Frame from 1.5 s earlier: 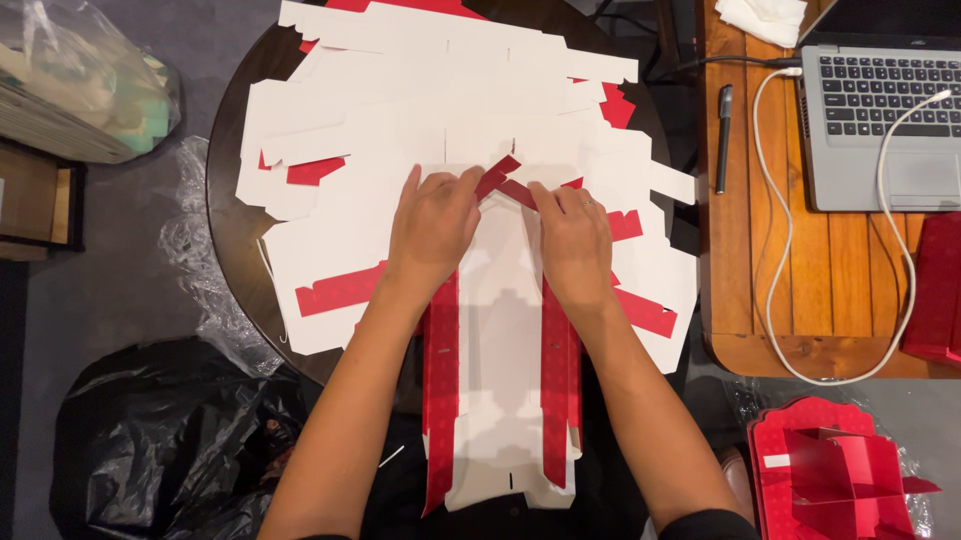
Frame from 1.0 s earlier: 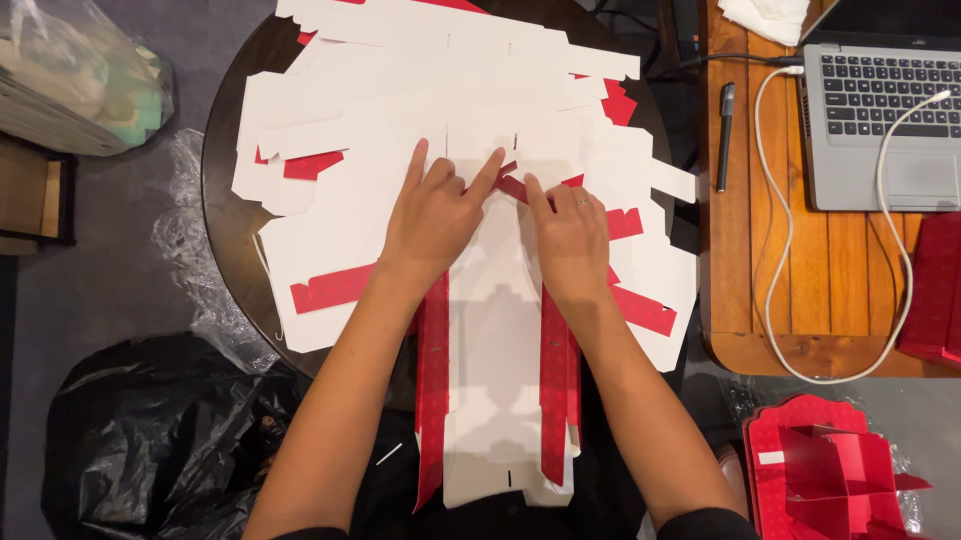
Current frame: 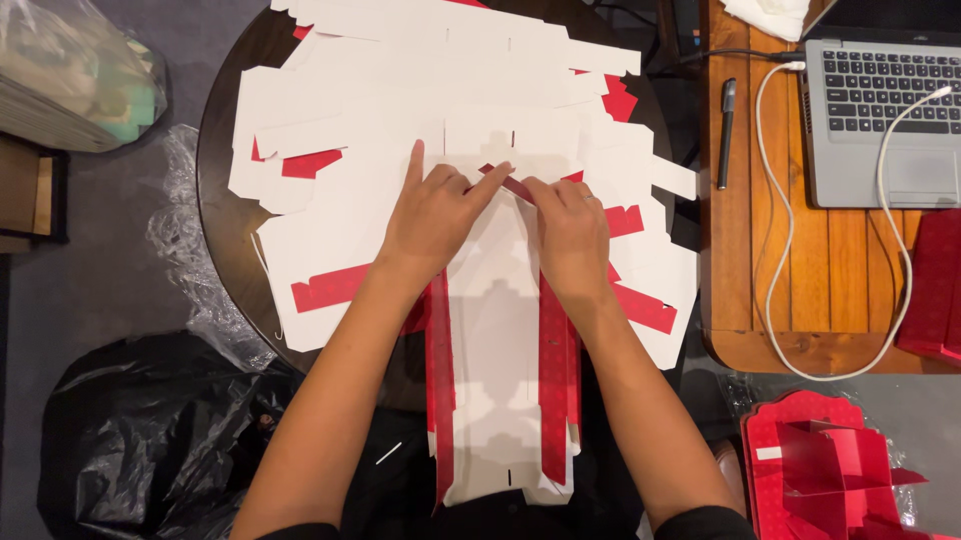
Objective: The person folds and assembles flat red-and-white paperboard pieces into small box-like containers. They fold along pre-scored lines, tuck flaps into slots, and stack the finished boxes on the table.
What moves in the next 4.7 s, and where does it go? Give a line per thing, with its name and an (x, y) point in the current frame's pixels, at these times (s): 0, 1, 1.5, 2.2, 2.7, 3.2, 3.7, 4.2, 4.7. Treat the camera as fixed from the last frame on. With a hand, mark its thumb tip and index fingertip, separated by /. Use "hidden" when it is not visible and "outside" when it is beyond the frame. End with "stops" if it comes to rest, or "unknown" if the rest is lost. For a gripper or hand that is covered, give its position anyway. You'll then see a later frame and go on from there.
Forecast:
red-and-white paperboard box: (495, 330) (502, 328) (505, 340) (499, 341) (500, 344) (513, 376) (534, 362) (554, 393) (521, 285)
left hand: (462, 197)/(503, 163) (482, 171)/(445, 126) (449, 207)/(459, 191) (467, 179)/(471, 157) (458, 190)/(455, 179) (461, 267)/(476, 245) (511, 278)/(524, 237) (528, 370)/(505, 340) (472, 138)/(460, 126)
right hand: (543, 206)/(529, 182) (552, 191)/(573, 154) (574, 206)/(565, 193) (560, 188)/(558, 190) (557, 200)/(554, 187) (614, 259)/(589, 243) (745, 277)/(699, 249) (629, 358)/(674, 326) (623, 207)/(629, 148)

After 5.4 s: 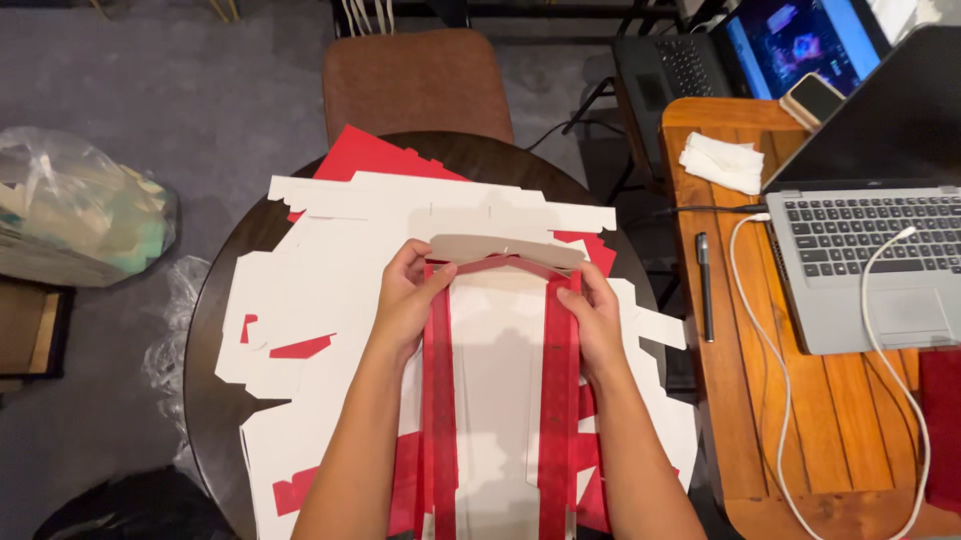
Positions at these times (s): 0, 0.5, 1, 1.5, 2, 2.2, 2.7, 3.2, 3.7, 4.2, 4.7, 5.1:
red-and-white paperboard box: (497, 402) (490, 411) (495, 407) (494, 411) (490, 412) (487, 414) (482, 418) (499, 413) stops
left hand: (456, 262)/(444, 254) (459, 260)/(453, 261) (466, 263)/(460, 248) (455, 274)/(459, 269) (441, 276)/(465, 258) (451, 263)/(456, 251) (419, 283)/(426, 236) (421, 286)/(434, 238) (425, 282)/(425, 247) (428, 278)/(427, 257) (429, 281)/(429, 255) (419, 281)/(428, 230)
right hand: (561, 290)/(558, 259) (556, 293)/(554, 260) (551, 296)/(552, 258) (555, 290)/(549, 264) (553, 284)/(547, 262) (550, 285)/(549, 259) (548, 292)/(563, 251) (556, 286)/(564, 246) (558, 296)/(562, 246) (561, 292)/(564, 263) (561, 289)/(562, 258) (560, 290)/(569, 241)

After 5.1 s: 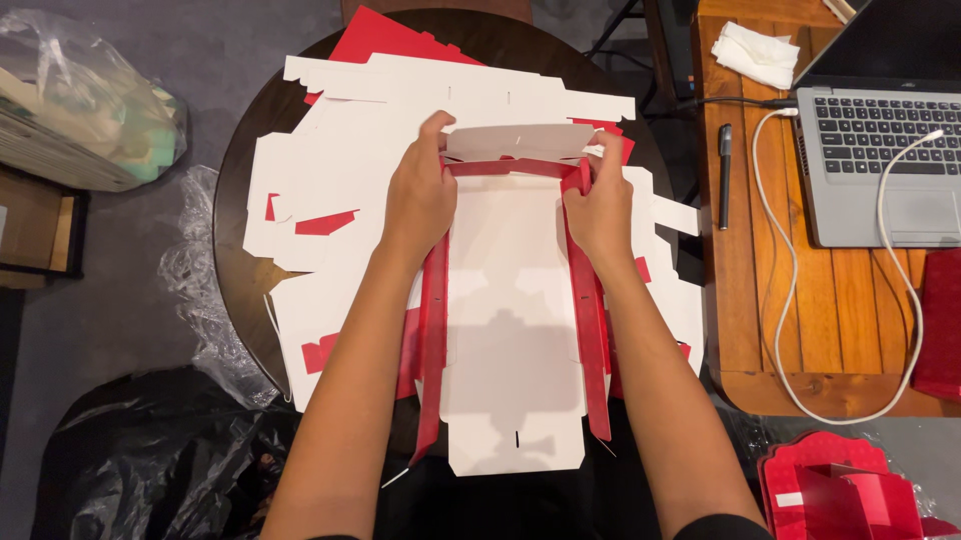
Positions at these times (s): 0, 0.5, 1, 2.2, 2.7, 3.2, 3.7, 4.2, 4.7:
left hand: (439, 163)/(450, 106) (459, 171)/(495, 142) (474, 164)/(500, 144) (440, 156)/(466, 103) (446, 161)/(472, 149) (448, 183)/(478, 165) (491, 206)/(475, 175) (520, 199)/(510, 146) (518, 196)/(499, 162)
right hand: (577, 188)/(590, 134) (579, 177)/(600, 134) (574, 186)/(555, 154) (577, 176)/(590, 135) (581, 187)/(579, 144) (590, 203)/(580, 183) (558, 212)/(571, 186) (527, 214)/(564, 190) (543, 193)/(564, 153)

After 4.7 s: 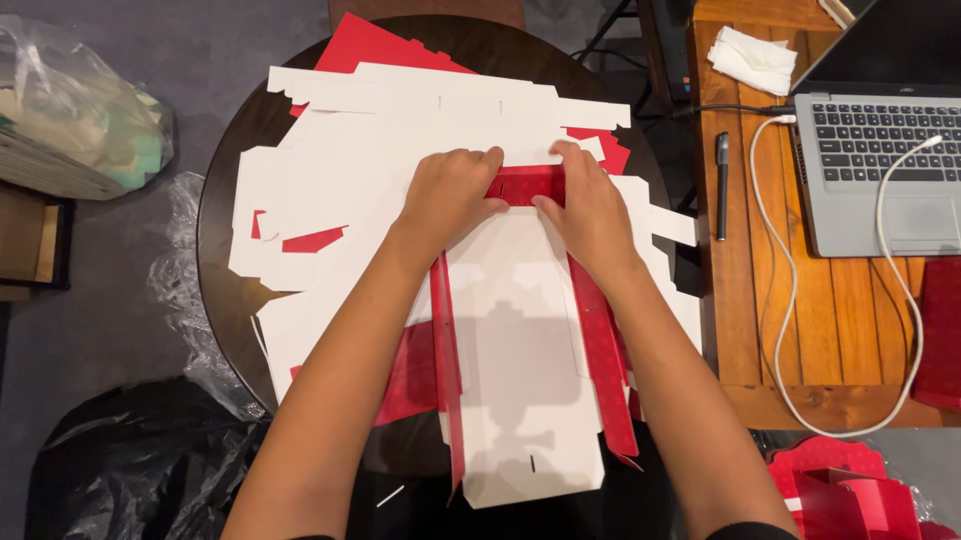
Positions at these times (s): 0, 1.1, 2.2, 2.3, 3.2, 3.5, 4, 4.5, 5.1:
red-and-white paperboard box: (517, 322) (522, 331) (521, 325) (521, 326) (524, 326) (524, 324) (520, 334) (528, 333) (500, 339)
left hand: (512, 208)/(491, 174) (487, 198)/(468, 195) (469, 179)/(485, 169) (480, 181)/(487, 172) (448, 183)/(459, 184) (436, 195)/(451, 192) (432, 195)/(441, 195) (473, 195)/(474, 194) (494, 306)/(508, 268)
right hand: (537, 203)/(558, 162) (535, 197)/(542, 180) (532, 187)/(528, 172) (533, 191)/(527, 173) (558, 183)/(540, 175) (561, 185)/(543, 178) (558, 200)/(560, 188) (546, 217)/(555, 173) (670, 454)/(681, 428)

